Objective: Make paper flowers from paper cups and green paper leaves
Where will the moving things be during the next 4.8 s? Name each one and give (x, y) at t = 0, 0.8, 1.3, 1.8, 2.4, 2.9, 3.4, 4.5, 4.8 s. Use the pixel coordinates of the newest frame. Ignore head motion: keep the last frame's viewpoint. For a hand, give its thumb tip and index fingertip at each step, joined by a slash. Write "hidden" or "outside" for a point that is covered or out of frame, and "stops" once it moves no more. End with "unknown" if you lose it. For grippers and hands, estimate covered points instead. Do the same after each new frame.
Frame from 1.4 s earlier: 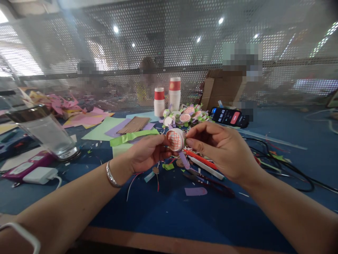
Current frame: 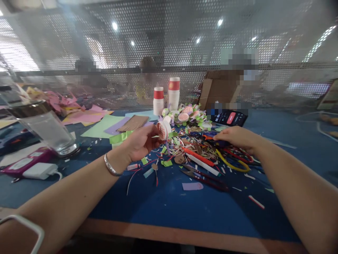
blue hot glue gun: (221, 142) (221, 113) (211, 122) (210, 124) (209, 125) (209, 125) (207, 125) (225, 133) (228, 139)
left hand: (162, 129)/(162, 132) (162, 127)/(165, 135) (159, 126)/(160, 134) (158, 126)/(158, 132) (158, 127)/(159, 134) (157, 127)/(159, 130) (154, 124)/(159, 125) (158, 126)/(159, 132) (158, 128)/(159, 134)
right hand: (212, 137)/(219, 143) (209, 119)/(223, 128) (196, 137)/(208, 144) (197, 138)/(198, 140) (197, 139)/(203, 145) (197, 138)/(194, 140) (196, 137)/(203, 140) (219, 131)/(226, 140) (224, 136)/(233, 148)

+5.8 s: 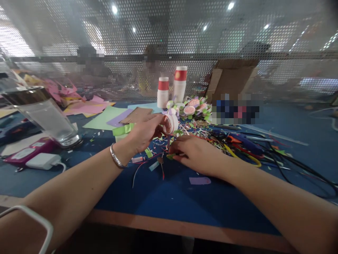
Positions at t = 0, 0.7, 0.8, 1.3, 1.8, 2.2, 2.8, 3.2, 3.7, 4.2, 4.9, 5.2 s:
paper cup flower with red checked center: (171, 123) (170, 124) (171, 124) (170, 124) (169, 123) (169, 123) (174, 131) (178, 134) (179, 135) stops
green paper leaf: hidden (169, 157) (169, 157) (169, 156) (172, 156) (176, 151) (189, 130) (187, 129) (186, 128) stops
green paper leaf: hidden hidden hidden hidden (175, 159) (178, 155) hidden hidden hidden hidden hidden (190, 123)
left hand: (167, 119)/(167, 127) (166, 120)/(167, 128) (166, 120)/(168, 128) (166, 122)/(168, 127) (165, 120)/(166, 126) (164, 120)/(166, 127) (176, 132)/(177, 132) (184, 138)/(182, 134) (187, 139)/(182, 136) stops
right hand: (175, 156)/(172, 155) (176, 155)/(174, 158) (176, 154)/(174, 157) (177, 155)/(172, 155) (177, 155)/(171, 155) (178, 152)/(170, 148) (190, 129)/(192, 127) (189, 127)/(191, 126) (186, 127)/(189, 128) stops

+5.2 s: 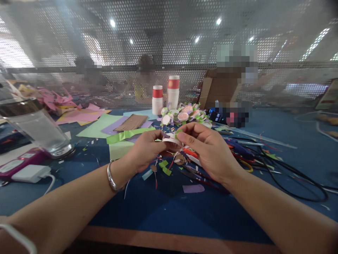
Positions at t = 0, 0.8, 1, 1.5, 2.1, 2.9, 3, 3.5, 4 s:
paper cup flower with red checked center: (172, 143) (170, 137) (170, 137) (171, 142) (171, 141) (174, 140) (175, 142) (173, 140) (171, 134)
green paper leaf: (175, 134) (171, 125) (171, 124) (169, 133) hidden hidden hidden hidden hidden
left hand: (180, 148)/(172, 143) (173, 142)/(174, 141) (173, 142)/(173, 140) (178, 145)/(174, 142) (181, 146)/(172, 142) (176, 143)/(171, 128) (177, 142)/(174, 136) (176, 141)/(170, 139) (173, 134)/(170, 136)
right hand: (176, 133)/(178, 134) (180, 133)/(179, 131) (180, 132)/(180, 130) (178, 133)/(180, 134) (178, 134)/(181, 139) (178, 137)/(182, 128) (178, 137)/(181, 127) (178, 133)/(180, 128) (175, 135)/(178, 130)

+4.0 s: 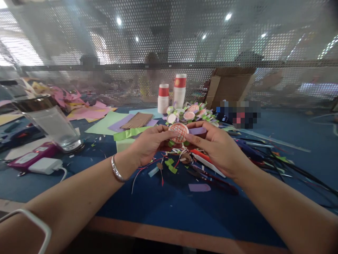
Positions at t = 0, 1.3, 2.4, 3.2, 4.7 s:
paper cup flower with red checked center: (178, 133) (179, 127) (165, 115) (171, 119) (176, 131)
green paper leaf: hidden (174, 139) (161, 128) (168, 133) hidden
green paper leaf: hidden (188, 134) (173, 121) (180, 128) hidden
left hand: (180, 133)/(177, 134) (177, 124)/(179, 126) (161, 113)/(165, 113) (168, 119)/(169, 120) (182, 134)/(172, 128)
right hand: (182, 134)/(185, 129) (183, 140)/(186, 127) (181, 138)/(185, 144) (179, 140)/(182, 144) (192, 130)/(193, 133)

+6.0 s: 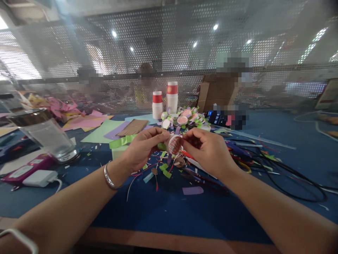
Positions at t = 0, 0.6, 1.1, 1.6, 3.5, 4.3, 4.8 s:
paper cup flower with red checked center: (175, 145) (176, 144) (166, 129) (164, 129) hidden hidden (166, 109)
left hand: (172, 133)/(168, 138) (179, 144)/(170, 132) (167, 132)/(156, 120) (166, 132)/(155, 123) unknown
right hand: (179, 141)/(183, 145) (182, 141)/(185, 144) (174, 141)/(179, 147) (173, 143)/(180, 151) (174, 164)/(174, 168) stops

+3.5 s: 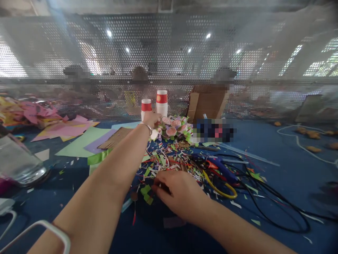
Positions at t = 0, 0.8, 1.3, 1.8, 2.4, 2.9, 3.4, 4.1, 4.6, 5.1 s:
paper cup flower with red checked center: hidden hidden (155, 119) (156, 121) (152, 125) (148, 129) (150, 131) (147, 135) stops
right hand: (156, 187)/(157, 191) (156, 187)/(156, 191) (155, 187)/(156, 191) (155, 188)/(156, 192) (155, 189)/(156, 192) (154, 191)/(156, 195) (160, 175)/(162, 180) (169, 167)/(171, 170) (198, 161)/(201, 165) (224, 174)/(222, 172)

